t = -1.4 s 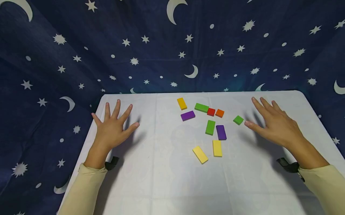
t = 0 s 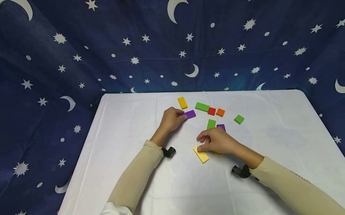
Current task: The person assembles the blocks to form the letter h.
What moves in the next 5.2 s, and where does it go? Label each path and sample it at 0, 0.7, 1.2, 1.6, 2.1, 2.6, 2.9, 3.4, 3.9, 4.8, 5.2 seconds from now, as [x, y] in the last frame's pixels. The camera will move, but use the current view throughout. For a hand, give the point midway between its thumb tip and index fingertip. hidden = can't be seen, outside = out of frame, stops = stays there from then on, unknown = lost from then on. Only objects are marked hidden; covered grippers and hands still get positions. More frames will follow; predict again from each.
purple rectangular block: [189, 115] [188, 116] [187, 117] [180, 126] [176, 140] [178, 142] stops
pale yellow rectangular block: [201, 155] [201, 155] [200, 157] [198, 145] [190, 122] [179, 122] [178, 122] [178, 125] [177, 126] stops
left hand: [186, 115] [186, 118] [185, 119] [179, 128] [177, 136] [178, 139] stops
right hand: [199, 147] [200, 153] [199, 159] [195, 142] [190, 119] [180, 118] [179, 119] [179, 122] [180, 125] stops

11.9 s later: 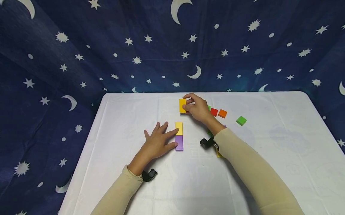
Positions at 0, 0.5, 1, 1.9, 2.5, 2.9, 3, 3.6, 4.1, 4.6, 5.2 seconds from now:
golden yellow rectangular block: [183, 106] [182, 110] [181, 112] [180, 114] stops
right hand: [184, 102] [184, 107] [183, 109] [182, 111] [182, 112] stops

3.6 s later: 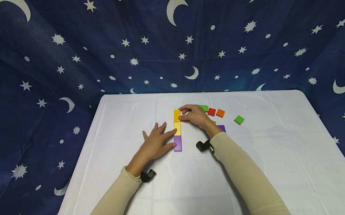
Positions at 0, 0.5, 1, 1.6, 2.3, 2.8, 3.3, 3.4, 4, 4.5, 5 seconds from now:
right hand: [179, 114] [180, 114] [180, 115] [179, 115] [179, 116] [179, 115] [182, 108] [183, 106] [200, 102] [204, 107] [204, 108]

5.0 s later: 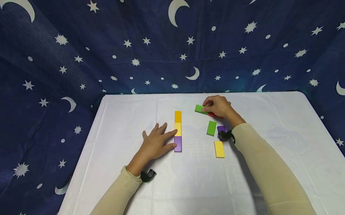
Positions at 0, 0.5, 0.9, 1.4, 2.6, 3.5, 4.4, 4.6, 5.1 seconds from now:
green rectangular block: [202, 109] [203, 104] [199, 101] [193, 104] [183, 103] [180, 104] stops
right hand: [205, 108] [202, 101] [198, 98] [194, 100] [186, 100] [182, 101] stops

